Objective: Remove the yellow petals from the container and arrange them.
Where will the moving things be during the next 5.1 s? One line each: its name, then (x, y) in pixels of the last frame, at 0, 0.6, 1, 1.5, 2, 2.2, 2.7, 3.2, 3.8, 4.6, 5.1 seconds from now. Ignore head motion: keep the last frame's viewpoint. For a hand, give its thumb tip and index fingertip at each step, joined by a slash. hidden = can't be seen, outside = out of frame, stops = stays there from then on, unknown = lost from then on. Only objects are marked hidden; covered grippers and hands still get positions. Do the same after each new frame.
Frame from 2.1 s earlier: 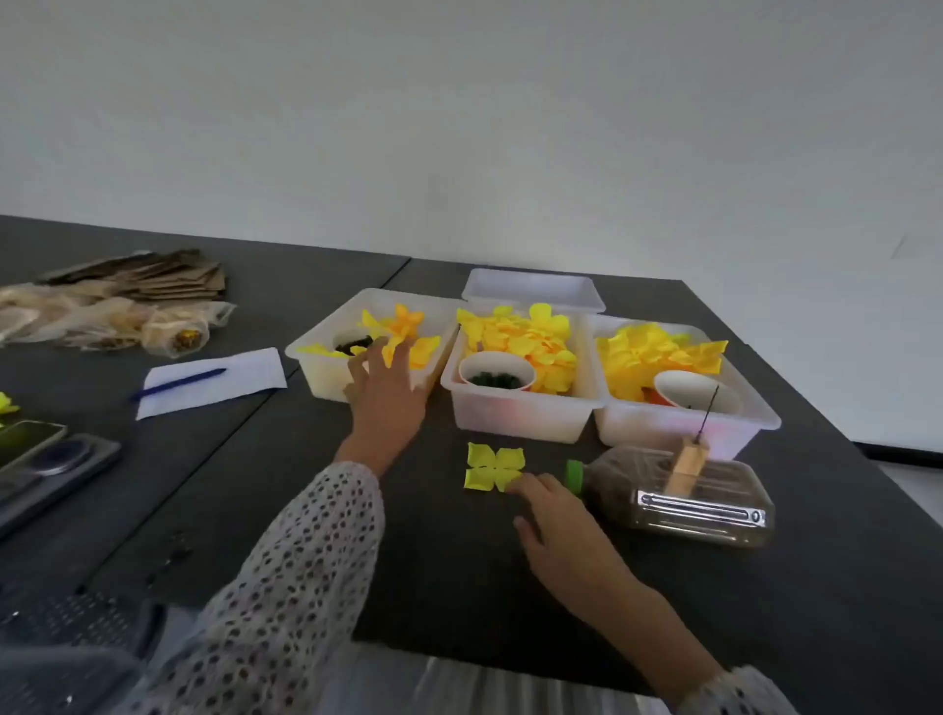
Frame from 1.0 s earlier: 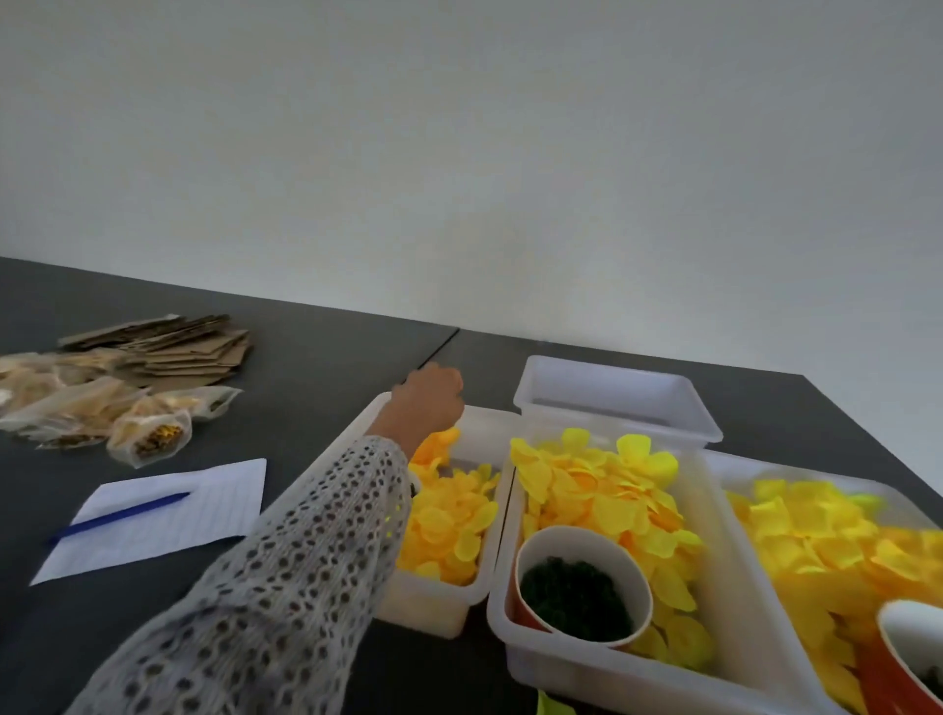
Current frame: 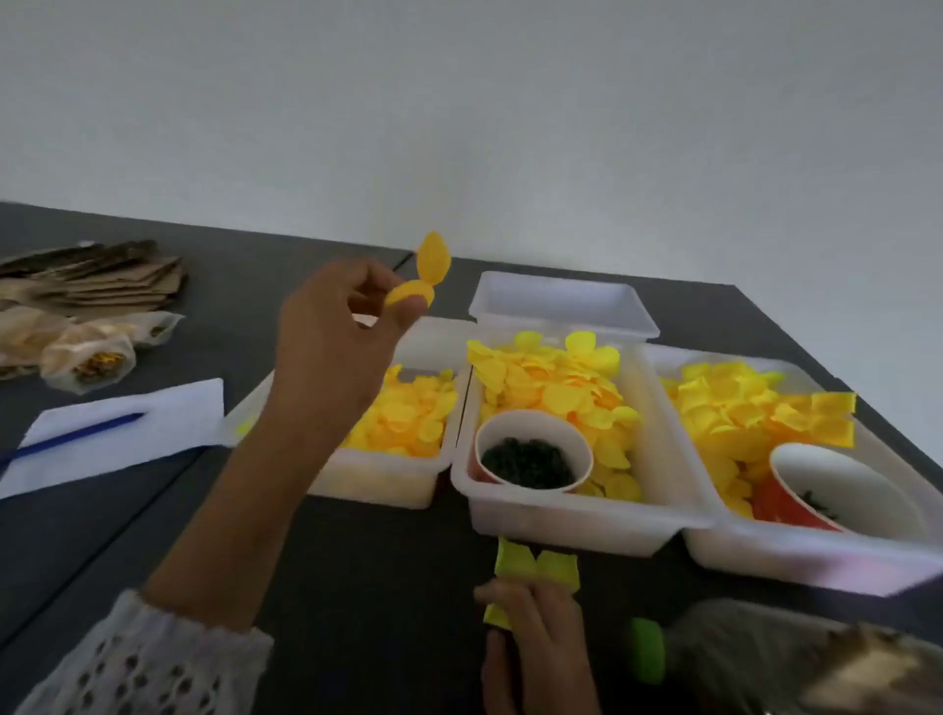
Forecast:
orange-yellow four-petal fabric flower stack: hidden (495, 673) (481, 686) (463, 699) (460, 701) (462, 704) (465, 701) (488, 702) (500, 690) (484, 659) (453, 623)
yellow two-lobed fabric petal piece: hidden hidden hidden hidden hidden hidden hidden hidden hidden (422, 681) (345, 701)

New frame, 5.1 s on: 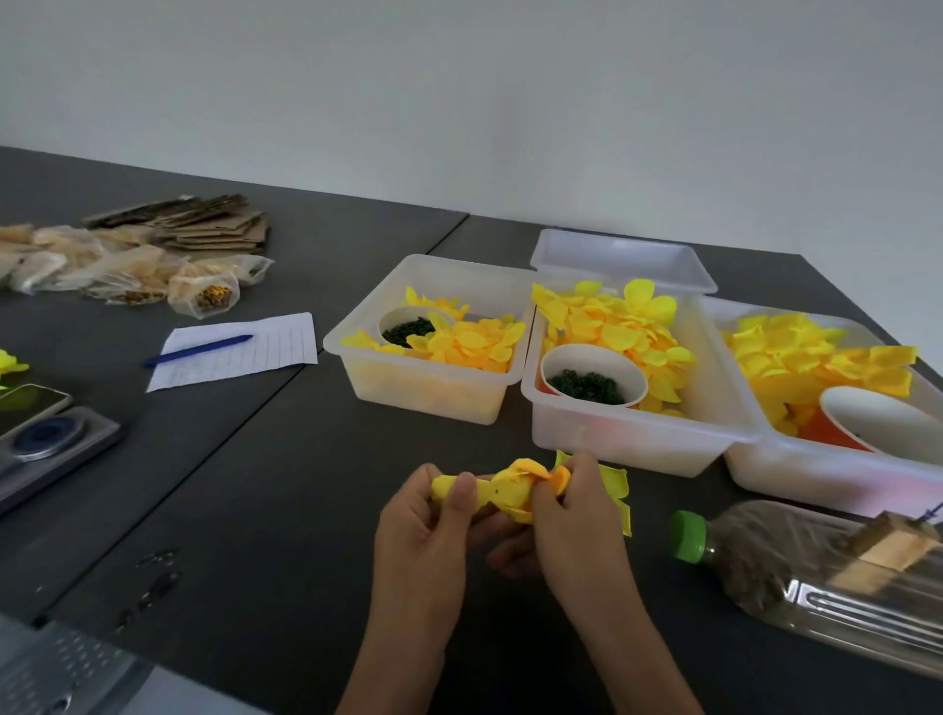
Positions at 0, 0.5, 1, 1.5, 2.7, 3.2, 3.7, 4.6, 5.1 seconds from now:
orange-yellow four-petal fabric flower stack: (533, 481) (521, 471) (560, 496) (566, 515) (573, 563) (556, 546) (568, 557) (572, 558) (589, 574)
yellow two-lobed fabric petal piece: (471, 489) (473, 504) (459, 453) (482, 428) (320, 405) (199, 474) stops
small folded yellow fabric petal piece: hidden hidden (515, 444) (534, 456) (318, 456) (170, 431) stops
left hand: (470, 473)/(472, 504) (460, 480)/(475, 508) (458, 419)/(451, 439) (481, 409)/(473, 397) (322, 405)/(311, 405) (540, 505)/(545, 496) (592, 536)/(577, 529) (600, 535)/(588, 534) (596, 553)/(588, 551)
right hand: (541, 473)/(543, 470) (537, 453)/(537, 453) (553, 486)/(548, 507) (562, 501)/(552, 522) (564, 559)/(563, 571) (561, 551)/(551, 520) (574, 546)/(556, 532) (574, 554)/(553, 532) (584, 535)/(563, 560)

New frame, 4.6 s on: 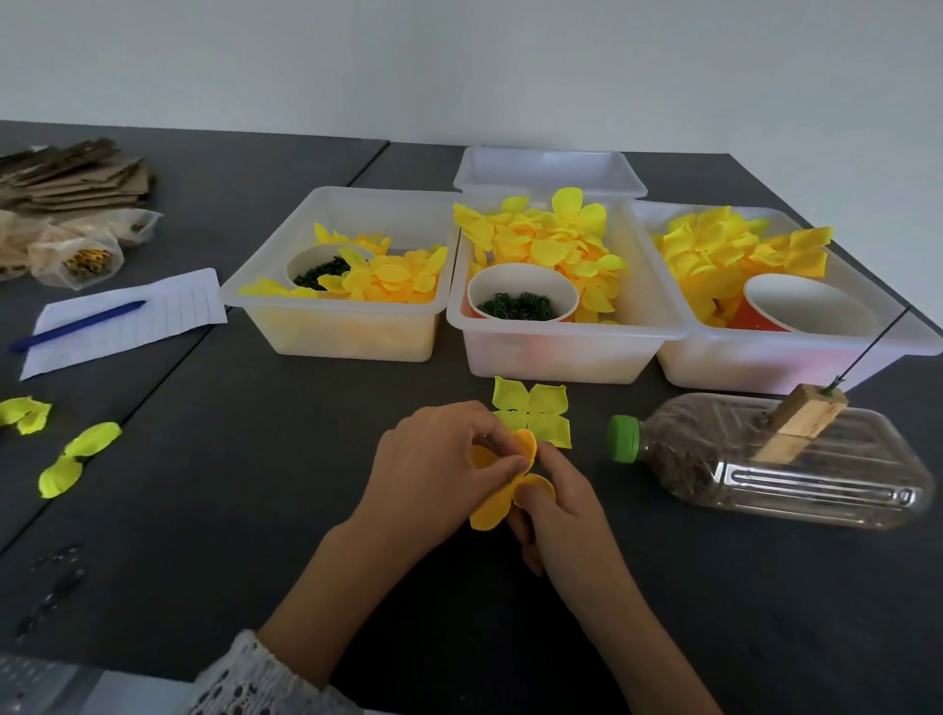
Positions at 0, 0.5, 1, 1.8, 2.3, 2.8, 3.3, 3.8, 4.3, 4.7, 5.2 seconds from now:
orange-yellow four-petal fabric flower stack: (510, 479) (527, 491) (518, 495) (520, 499) (543, 480) (512, 454) (507, 466) (515, 465) (513, 433) (504, 461) (503, 467)
yellow fabric petal layer: hidden hidden hidden hidden hidden (480, 436) (471, 454) (498, 439) (480, 432) (464, 426) (475, 436)
left hand: (534, 452)/(524, 453) (532, 469)/(524, 469) (527, 473)/(524, 473) (525, 464)/(513, 477) (515, 450)/(515, 466) (478, 445)/(475, 463) (508, 449)/(497, 438) (495, 435)/(491, 445) (503, 435)/(489, 440) (475, 428)/(470, 450) (483, 433)/(485, 433)
right hand: (513, 475)/(489, 457) (518, 454)/(500, 482) (518, 465)/(506, 490) (517, 462)/(502, 481) (547, 463)/(527, 484) (500, 449)/(487, 474) (496, 451)/(503, 478) (523, 451)/(521, 484) (516, 418)/(516, 461) (487, 438)/(489, 459) (500, 450)/(493, 469)

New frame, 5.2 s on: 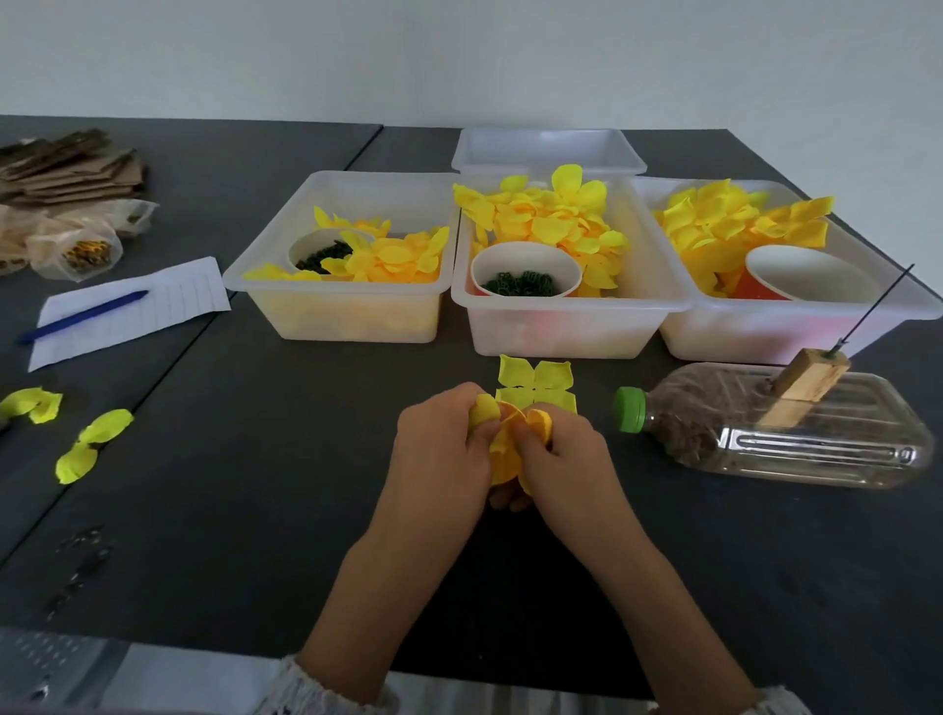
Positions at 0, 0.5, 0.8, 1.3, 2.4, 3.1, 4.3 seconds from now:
orange-yellow four-petal fabric flower stack: (513, 439) (525, 426) (527, 434) (531, 439) (521, 448) (518, 449) (534, 414)
yellow fabric petal layer: (485, 410) (493, 412) (502, 423) (494, 429) (480, 422) (434, 456) (417, 402)
left hand: (493, 406)/(495, 407) (512, 406)/(488, 394) (507, 424)/(495, 407) (494, 426)/(507, 425) (491, 430)/(473, 442) (442, 440)/(463, 458) (438, 401)/(428, 434)
right hand: (509, 423)/(502, 442) (521, 398)/(527, 430) (523, 413)/(532, 444) (532, 423)/(534, 446) (521, 417)/(529, 443) (519, 417)/(521, 426) (510, 420)/(524, 447)

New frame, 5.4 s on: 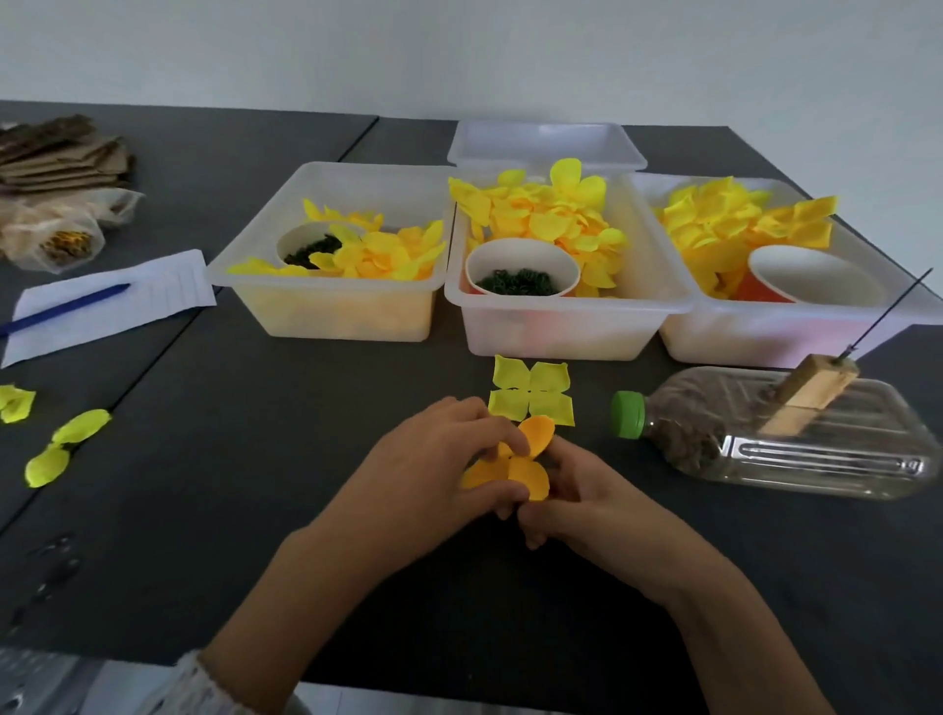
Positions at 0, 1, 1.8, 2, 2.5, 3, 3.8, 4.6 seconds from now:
orange-yellow four-petal fabric flower stack: (516, 460) (532, 473) (526, 484) (527, 484) (525, 484) (531, 481) (531, 480) (523, 478)
left hand: (533, 487)/(541, 445) (558, 452)/(541, 457) (556, 457)/(564, 452) (560, 461)/(562, 454) (559, 458)/(563, 452) (552, 458)/(546, 459) (525, 457)/(525, 457) (526, 448)/(530, 425)
right hand: (511, 514)/(489, 455) (517, 473)/(508, 468) (513, 493)/(495, 479) (527, 502)/(505, 489) (509, 493)/(493, 484) (526, 443)/(506, 476) (521, 466)/(505, 494) (524, 454)/(496, 500)

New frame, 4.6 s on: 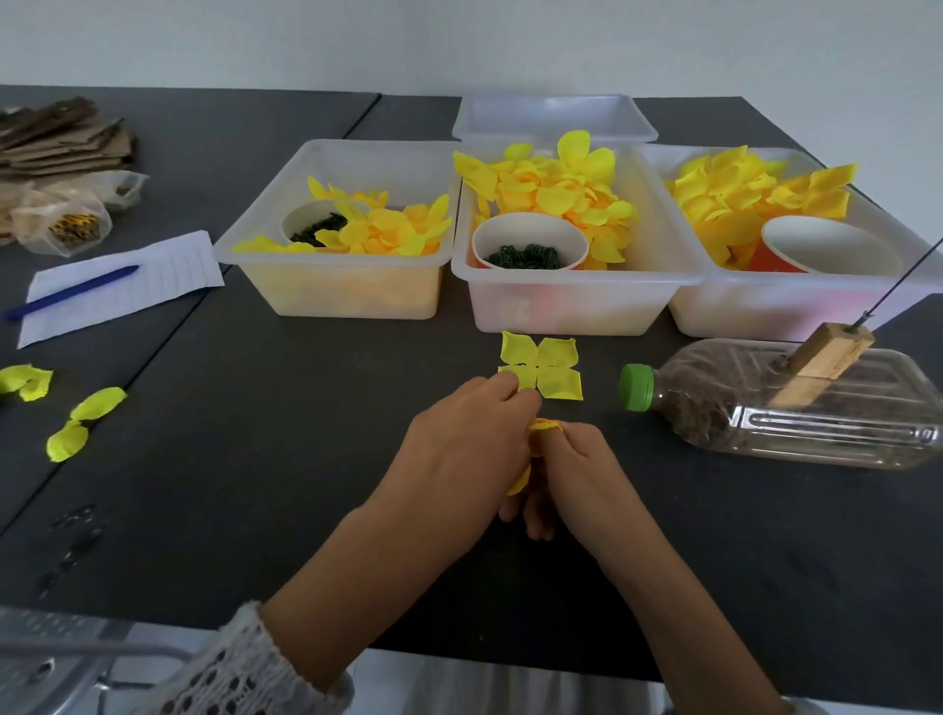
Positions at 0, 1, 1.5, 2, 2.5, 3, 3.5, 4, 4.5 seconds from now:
orange-yellow four-petal fabric flower stack: (532, 450) (535, 420) (530, 411) (533, 409) (549, 430) (540, 449) (522, 450) (501, 475) (506, 468)
left hand: (535, 420)/(539, 397) (516, 412)/(509, 437) (512, 409)/(508, 432) (497, 393)/(510, 421) (539, 424)/(550, 395) (529, 459)/(541, 432) (488, 409)/(527, 430) (509, 422)/(484, 452) (485, 439)/(481, 443)
right hand: (533, 427)/(505, 472) (526, 417)/(511, 434) (550, 387)/(539, 437) (554, 383)/(532, 438) (543, 416)/(532, 405) (543, 411)/(534, 437) (539, 406)/(537, 445) (495, 427)/(514, 449) (502, 444)/(521, 446)

